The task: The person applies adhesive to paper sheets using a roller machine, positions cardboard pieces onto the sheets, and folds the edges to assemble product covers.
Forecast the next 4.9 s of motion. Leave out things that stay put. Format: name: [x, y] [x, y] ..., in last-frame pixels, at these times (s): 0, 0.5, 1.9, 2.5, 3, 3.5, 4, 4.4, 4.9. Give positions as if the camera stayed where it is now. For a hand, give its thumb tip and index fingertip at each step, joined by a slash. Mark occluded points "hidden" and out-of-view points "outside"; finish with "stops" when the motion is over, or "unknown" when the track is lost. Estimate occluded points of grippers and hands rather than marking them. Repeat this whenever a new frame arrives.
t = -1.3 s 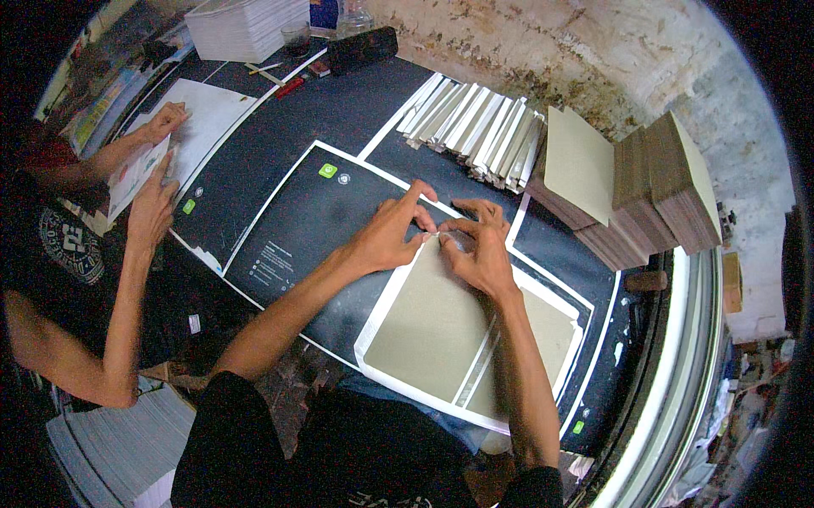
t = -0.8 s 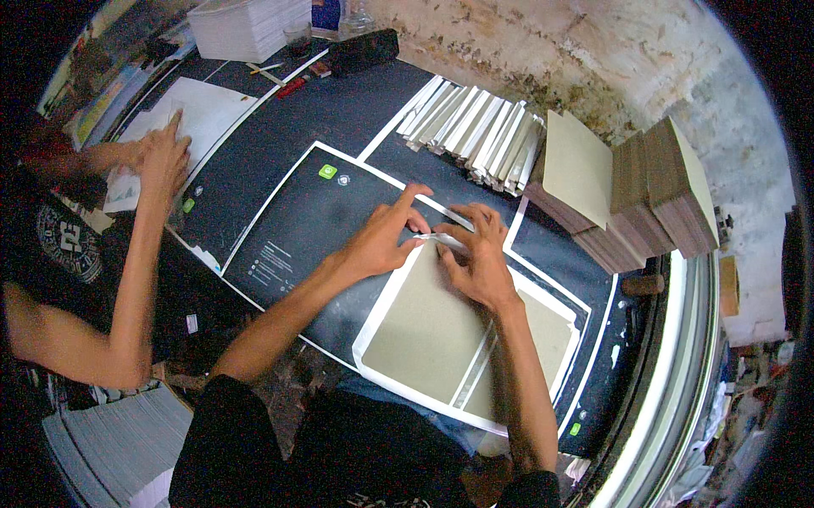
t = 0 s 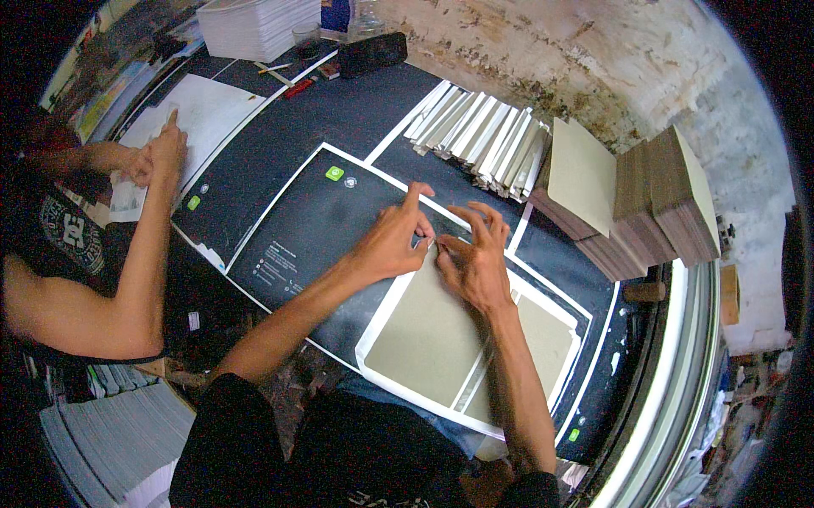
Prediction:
left hand: [427, 240]/[431, 196] [429, 238]/[428, 190] [428, 246]/[422, 193] [424, 247]/[425, 194] [425, 245]/[420, 192] [425, 242]/[413, 189] [425, 248]/[423, 196] [422, 272]/[409, 237] [432, 278]/[416, 240]
right hand: [445, 258]/[443, 243] [447, 260]/[446, 246] [451, 258]/[444, 241] [451, 285]/[446, 268] [450, 254]/[442, 242] [452, 261]/[444, 248] [452, 280]/[447, 271] [452, 257]/[437, 233] [453, 258]/[440, 243]

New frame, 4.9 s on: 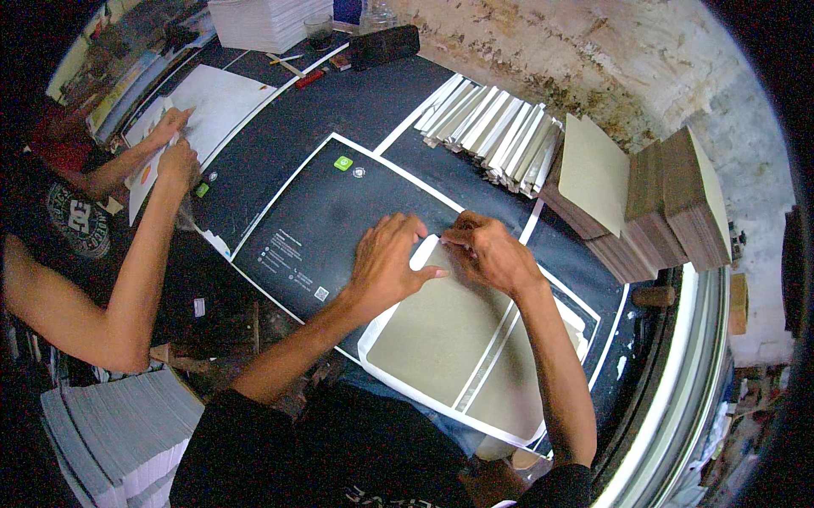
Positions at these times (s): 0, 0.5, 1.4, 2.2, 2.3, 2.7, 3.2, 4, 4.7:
cardboard cover on white paper sheet: [466, 340] [465, 339] [466, 337] [468, 338] [466, 337] [466, 337] [467, 335] [482, 338] [476, 341]
left hand: [438, 272]/[423, 233] [439, 272]/[435, 221] [433, 280]/[441, 241] [430, 286]/[415, 192] [430, 286]/[414, 193] [429, 288]/[414, 196] [430, 288]/[417, 196] [428, 280]/[435, 218] [446, 308]/[439, 238]
right hand: [460, 253]/[447, 237] [453, 276]/[450, 266] [452, 274]/[460, 222] [448, 281]/[457, 221] [454, 280]/[463, 219] [454, 279]/[466, 218] [453, 279]/[465, 218] [527, 300]/[538, 277] [597, 360]/[600, 358]

